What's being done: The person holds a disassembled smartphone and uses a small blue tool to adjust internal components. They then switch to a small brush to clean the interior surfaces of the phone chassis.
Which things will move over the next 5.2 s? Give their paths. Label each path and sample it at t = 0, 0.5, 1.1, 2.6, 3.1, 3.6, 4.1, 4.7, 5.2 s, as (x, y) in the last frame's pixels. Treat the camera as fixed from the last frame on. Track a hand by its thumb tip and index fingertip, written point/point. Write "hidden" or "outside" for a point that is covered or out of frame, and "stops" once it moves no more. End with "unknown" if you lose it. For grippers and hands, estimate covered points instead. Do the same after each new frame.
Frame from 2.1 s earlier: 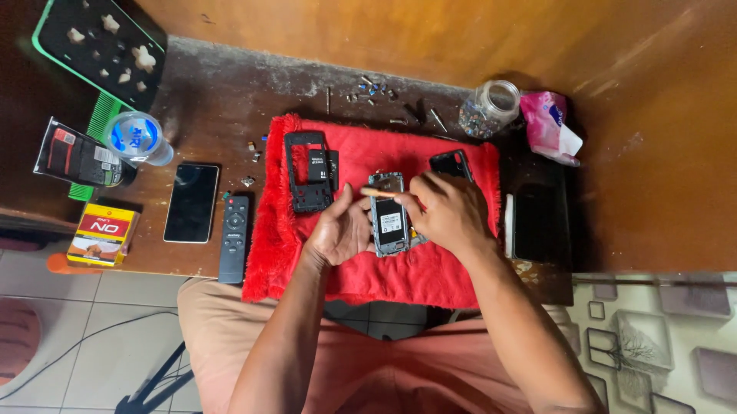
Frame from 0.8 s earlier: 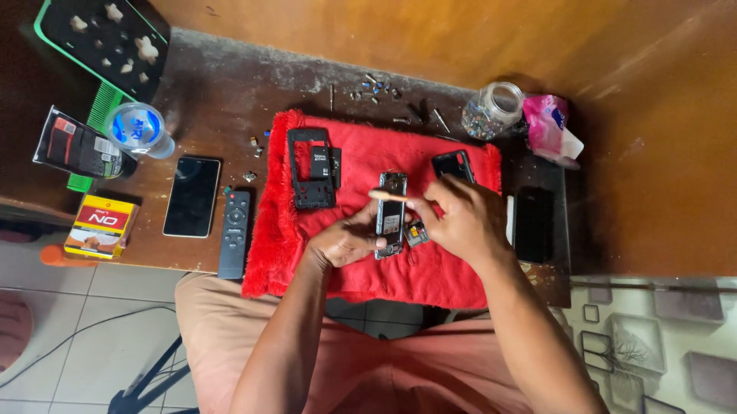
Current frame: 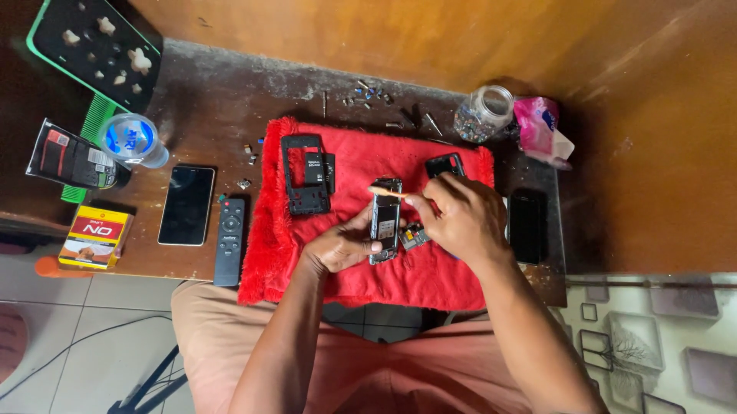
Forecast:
orange toothbrush: (401, 195) (395, 202) (396, 201) (434, 189) (437, 191) (425, 196) (421, 192) (419, 190) (424, 195)
right hand: (409, 197)/(431, 204) (408, 202)/(425, 209) (407, 202)/(423, 210) (436, 191)/(447, 201) (440, 194)/(451, 207) (428, 203)/(439, 211) (423, 196)/(423, 193) (423, 198)/(426, 195) (428, 204)/(430, 202)

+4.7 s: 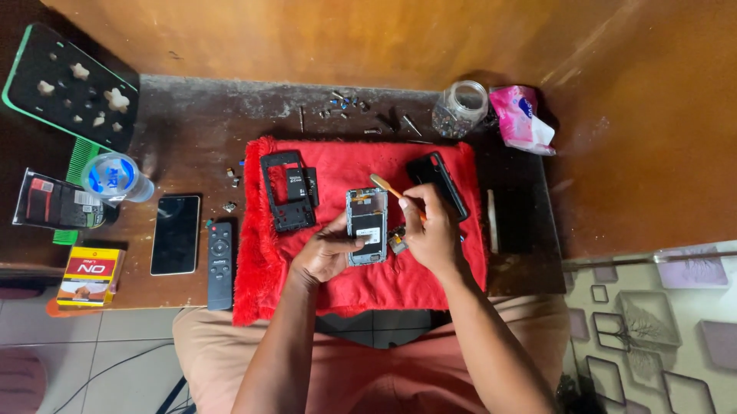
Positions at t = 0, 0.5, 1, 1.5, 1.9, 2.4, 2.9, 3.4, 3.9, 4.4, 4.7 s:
orange toothbrush: (397, 194) (403, 199) (392, 200) (411, 195) (406, 197) (395, 201) (400, 214) (399, 229) (407, 224) stops
right hand: (402, 202)/(404, 198) (408, 207)/(410, 205) (394, 204)/(395, 202) (417, 202)/(418, 199) (412, 204)/(411, 202) (402, 208)/(400, 207) (403, 218)/(403, 215) (402, 231)/(402, 229) (408, 226)/(408, 223) stops

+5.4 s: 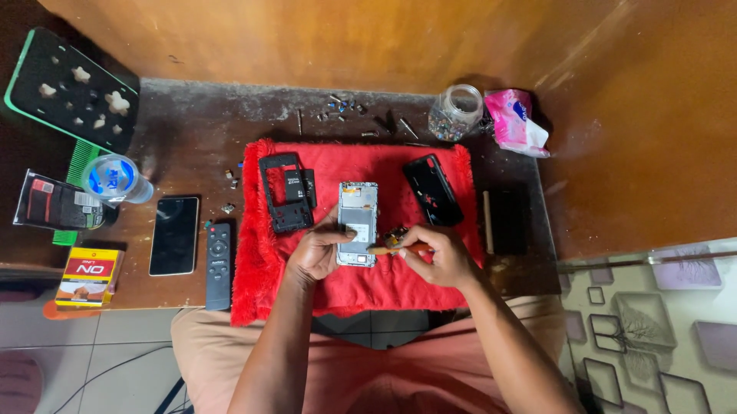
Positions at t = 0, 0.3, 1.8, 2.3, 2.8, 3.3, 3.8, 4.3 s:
silver smartphone chassis with white label: (357, 224) (355, 222) (347, 208) stops
orange toothbrush: (398, 248) (396, 253) (397, 241) (402, 243) (434, 232) (392, 231) stops
left hand: (351, 240)/(354, 199) (352, 236)/(354, 195) (346, 234)/(341, 185) stops
right hand: (403, 251)/(401, 246) (398, 255)/(397, 249) (399, 244)/(401, 244) (403, 247)/(404, 244) (397, 246)/(414, 236) (384, 239)/(381, 235) stops

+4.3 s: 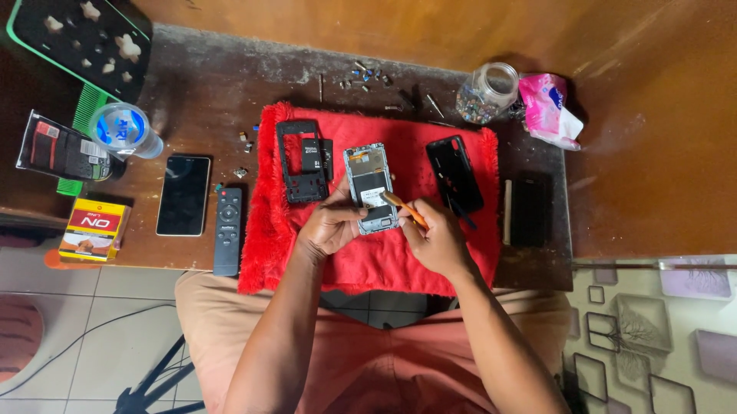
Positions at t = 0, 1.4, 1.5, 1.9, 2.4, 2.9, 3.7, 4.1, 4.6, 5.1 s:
silver smartphone chassis with white label: (372, 189) (361, 183) (360, 180) stops
orange toothbrush: (411, 212) (404, 230) (418, 223) (490, 205) (420, 235) (404, 234) (386, 239) (389, 235) (388, 236) (380, 240)
left hand: (367, 217)/(363, 161) (361, 213)/(355, 159) (366, 208)/(357, 149) (364, 214)/(355, 153) (363, 213)/(356, 151) (362, 213)/(353, 151) (359, 213)/(349, 152) (357, 207)/(347, 152) (354, 197)/(346, 152) (354, 198)/(346, 153)
right hand: (403, 223)/(401, 218) (407, 242)/(405, 235) (421, 235)/(419, 228) (493, 210)/(496, 202) (425, 242)/(422, 235) (408, 242)/(406, 236) (391, 245)/(389, 241) (393, 244)/(390, 237) (390, 247)/(389, 240) (384, 248)/(382, 242)

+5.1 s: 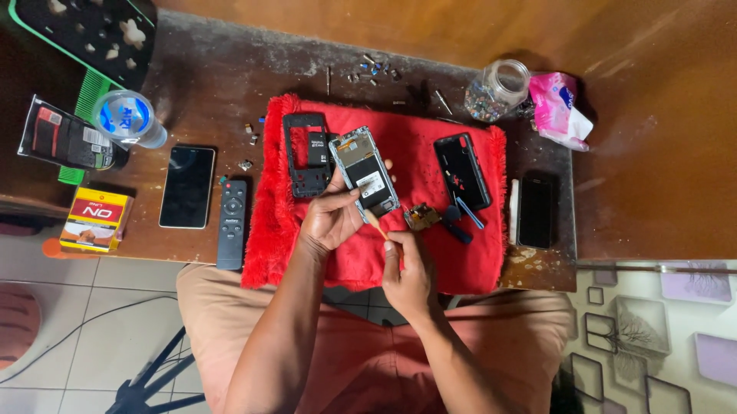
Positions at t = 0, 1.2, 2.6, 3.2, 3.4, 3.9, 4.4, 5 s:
silver smartphone chassis with white label: (364, 174) (374, 182) (375, 183) (377, 182) stops
orange toothbrush: (385, 236) (382, 207) (398, 190) (382, 190) (384, 191) (390, 192) (400, 180) (404, 184)
left hand: (360, 193)/(353, 147) (359, 184)/(365, 154) (361, 187)/(371, 156) stops
right hand: (388, 244)/(386, 238) (390, 208)/(385, 210) (403, 195)/(402, 194) (392, 194)/(386, 194) (390, 196)/(385, 196) (398, 197)/(395, 198) (403, 185)/(403, 184) (409, 190)/(410, 186)

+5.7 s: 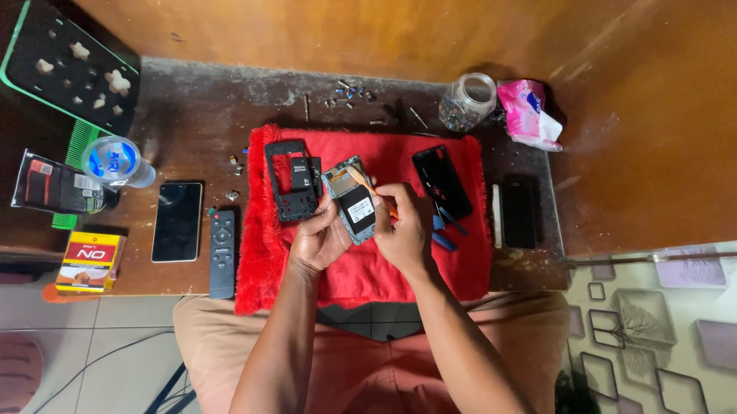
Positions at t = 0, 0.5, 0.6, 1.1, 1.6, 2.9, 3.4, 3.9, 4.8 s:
orange toothbrush: (372, 192) (382, 190) (374, 194) (383, 192) (376, 202) (375, 247) (380, 249) (376, 248) (387, 243)
left hand: (338, 207)/(346, 176) (337, 206)/(346, 175) (337, 206)/(346, 174) (336, 204)/(344, 172) (332, 202)/(338, 169) (319, 187)/(334, 170) (317, 188)/(324, 167) stops
right hand: (378, 197)/(378, 195) (388, 196)/(386, 194) (381, 198)/(380, 196) (390, 197)/(388, 196) (382, 206)/(381, 204) (378, 250)/(379, 249) (385, 251)/(382, 251) (381, 251)/(380, 249) (390, 247)/(388, 244)

